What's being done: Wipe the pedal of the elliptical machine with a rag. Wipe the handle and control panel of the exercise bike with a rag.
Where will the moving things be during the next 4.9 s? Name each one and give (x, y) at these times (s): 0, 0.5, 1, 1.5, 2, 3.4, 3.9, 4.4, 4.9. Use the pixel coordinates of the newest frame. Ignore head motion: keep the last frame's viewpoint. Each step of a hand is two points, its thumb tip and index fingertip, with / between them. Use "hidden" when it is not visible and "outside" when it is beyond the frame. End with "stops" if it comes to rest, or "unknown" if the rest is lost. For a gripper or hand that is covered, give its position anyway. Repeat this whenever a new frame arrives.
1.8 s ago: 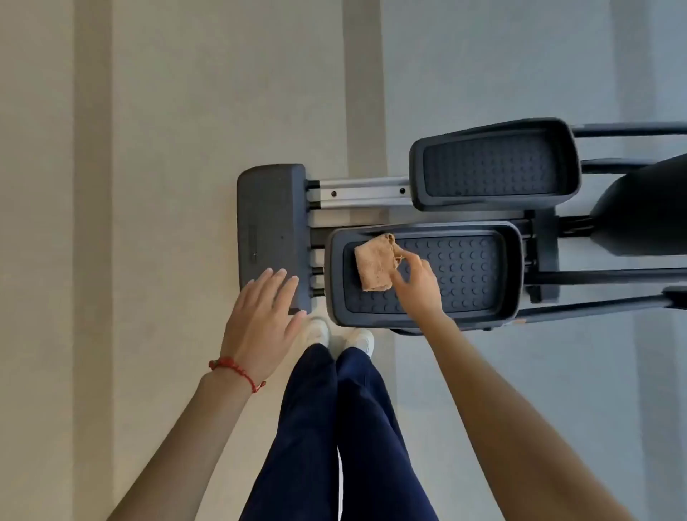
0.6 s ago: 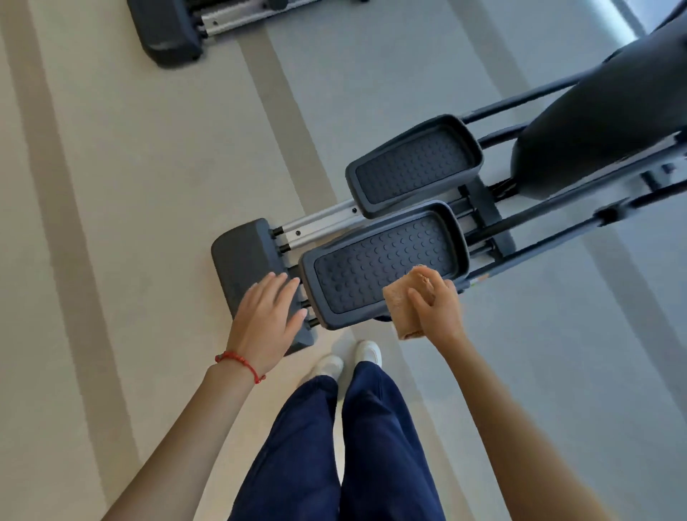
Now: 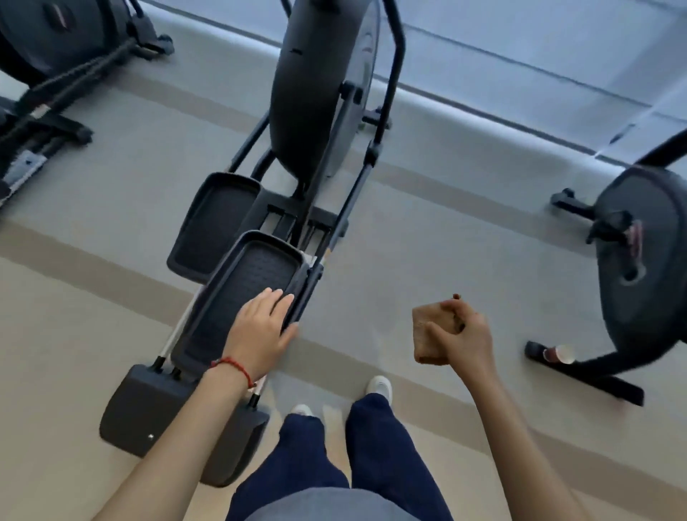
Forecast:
folded tan rag: (435, 332) (611, 354) (667, 273) outside outside outside outside outside outside
left hand: (293, 324)/(282, 309) (491, 293)/(472, 275) (533, 226)/(537, 204) (602, 114)/(584, 114) (669, 72)/(652, 73) outside outside outside outside
right hand: (429, 325)/(436, 304) (610, 345)/(606, 327) (662, 264)/(672, 259) outside outside outside outside outside outside

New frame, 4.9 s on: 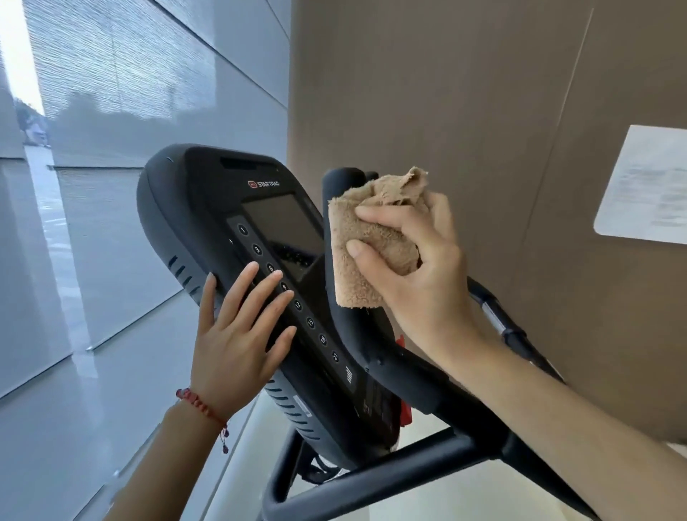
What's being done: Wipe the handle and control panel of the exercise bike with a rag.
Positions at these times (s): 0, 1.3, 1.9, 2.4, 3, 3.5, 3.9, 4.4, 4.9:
folded tan rag: (374, 240) (408, 325) (405, 334) (400, 373) (388, 372) (390, 345) (375, 247) (354, 179) (375, 181)
left hand: (291, 316)/(283, 289) (292, 313)/(290, 292) (294, 319)/(295, 299) (293, 322)/(293, 302) (291, 321)/(291, 302) (291, 322)/(290, 304) (294, 314)/(288, 299) (295, 306)/(294, 283) (295, 306)/(293, 286)
right hand: (351, 243)/(358, 213) (389, 312)/(387, 279) (381, 331)/(385, 295) (383, 358)/(406, 339) (365, 363)/(392, 336) (368, 333)/(388, 299) (359, 231)/(369, 200) (335, 165)/(332, 136) (359, 156)/(349, 136)

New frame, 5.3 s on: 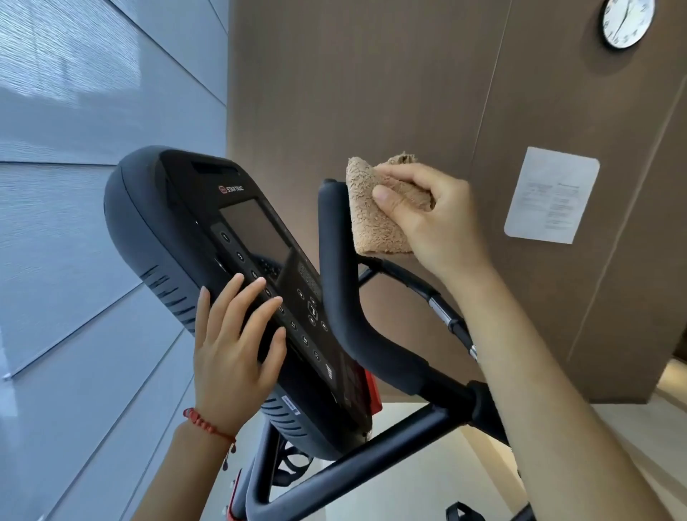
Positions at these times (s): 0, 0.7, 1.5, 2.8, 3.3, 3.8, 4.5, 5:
folded tan rag: (384, 207) (522, 371) (521, 404) (554, 397) (559, 417) (546, 405) (589, 440) outside
left hand: (278, 318)/(273, 296) (452, 387)/(436, 353) (483, 402)/(445, 367) (540, 425)/(500, 390) (538, 426)/(500, 389) (530, 430)/(493, 391) (535, 431)/(493, 394) outside
right hand: (367, 190)/(366, 169) (508, 360)/(495, 340) (514, 392)/(495, 357) (550, 390)/(534, 378) (557, 401)/(542, 380) (545, 391)/(526, 377) (580, 434)/(577, 406) outside

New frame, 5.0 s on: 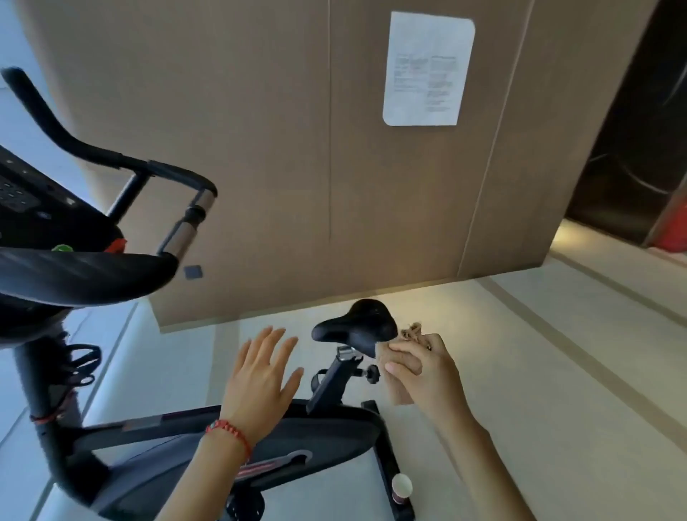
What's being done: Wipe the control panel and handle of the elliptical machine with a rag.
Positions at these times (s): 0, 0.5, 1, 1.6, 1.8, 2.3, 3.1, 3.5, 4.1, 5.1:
folded tan rag: (399, 366) (576, 435) (573, 347) (531, 275) (523, 260) (474, 240) (374, 214) (337, 213) (266, 211) (174, 147)
left hand: (301, 354)/(291, 347) (446, 399)/(433, 389) (466, 331)/(450, 337) (467, 287)/(452, 292) (473, 277)/(458, 281) (435, 264)/(424, 258) (360, 239)/(348, 237) (335, 239)/(324, 243) (259, 234)/(246, 240) (194, 145)/(170, 138)
right hand: (387, 363)/(387, 343) (570, 425)/(562, 415) (568, 340)/(563, 336) (526, 271)/(520, 269) (518, 257)/(513, 255) (470, 238)/(466, 238) (371, 213)/(366, 214) (334, 212)/(329, 214) (263, 210)/(257, 211) (172, 147)/(165, 141)

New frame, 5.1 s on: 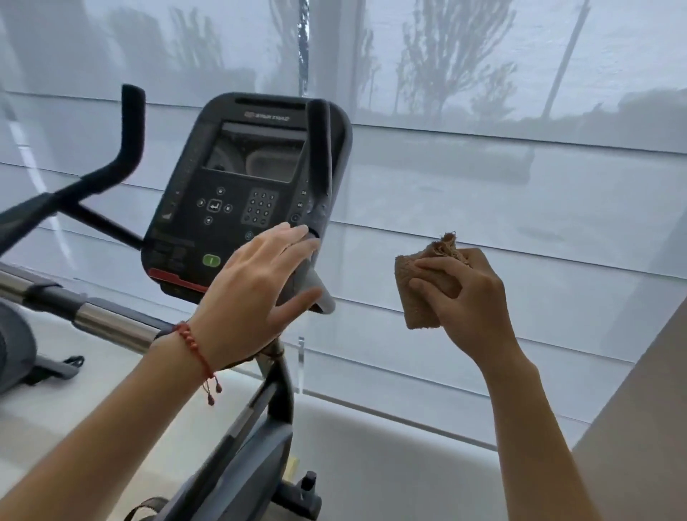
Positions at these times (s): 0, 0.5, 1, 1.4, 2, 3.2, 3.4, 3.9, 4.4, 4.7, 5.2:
folded tan rag: (426, 286) (353, 205) (328, 204) (330, 172) (322, 124) (304, 134) (307, 178) (300, 195) (314, 194) (328, 174) (331, 214)
left hand: (324, 286)/(316, 241) (280, 212)/(281, 191) (283, 226)/(289, 208) (283, 220)/(292, 198) (283, 220)/(294, 200) (279, 210)/(291, 199) stops
right hand: (412, 281)/(412, 261) (343, 198)/(350, 181) (321, 200)/(320, 183) (320, 169)/(324, 152) (313, 120)/(322, 101) (291, 136)/(305, 115) (298, 181)/(299, 160) (295, 196)/(291, 178) (308, 193)/(311, 178) (320, 173)/(323, 161) (326, 207)/(327, 195)

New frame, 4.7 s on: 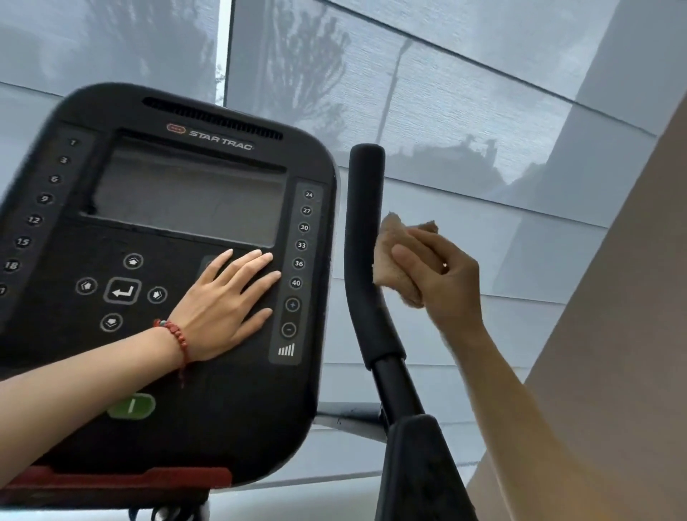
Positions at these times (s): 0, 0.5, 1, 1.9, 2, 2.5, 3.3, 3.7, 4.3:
folded tan rag: (401, 258) (411, 317) (475, 370) (472, 492) outside outside outside outside outside
left hand: (275, 300)/(269, 273) (278, 301)/(269, 274) (348, 374)/(308, 319) outside outside outside outside outside outside
right hand: (385, 253)/(390, 236) (399, 305)/(400, 288) (459, 357)/(461, 329) (461, 502)/(438, 442) outside/(458, 507) outside outside outside outside/(411, 513)

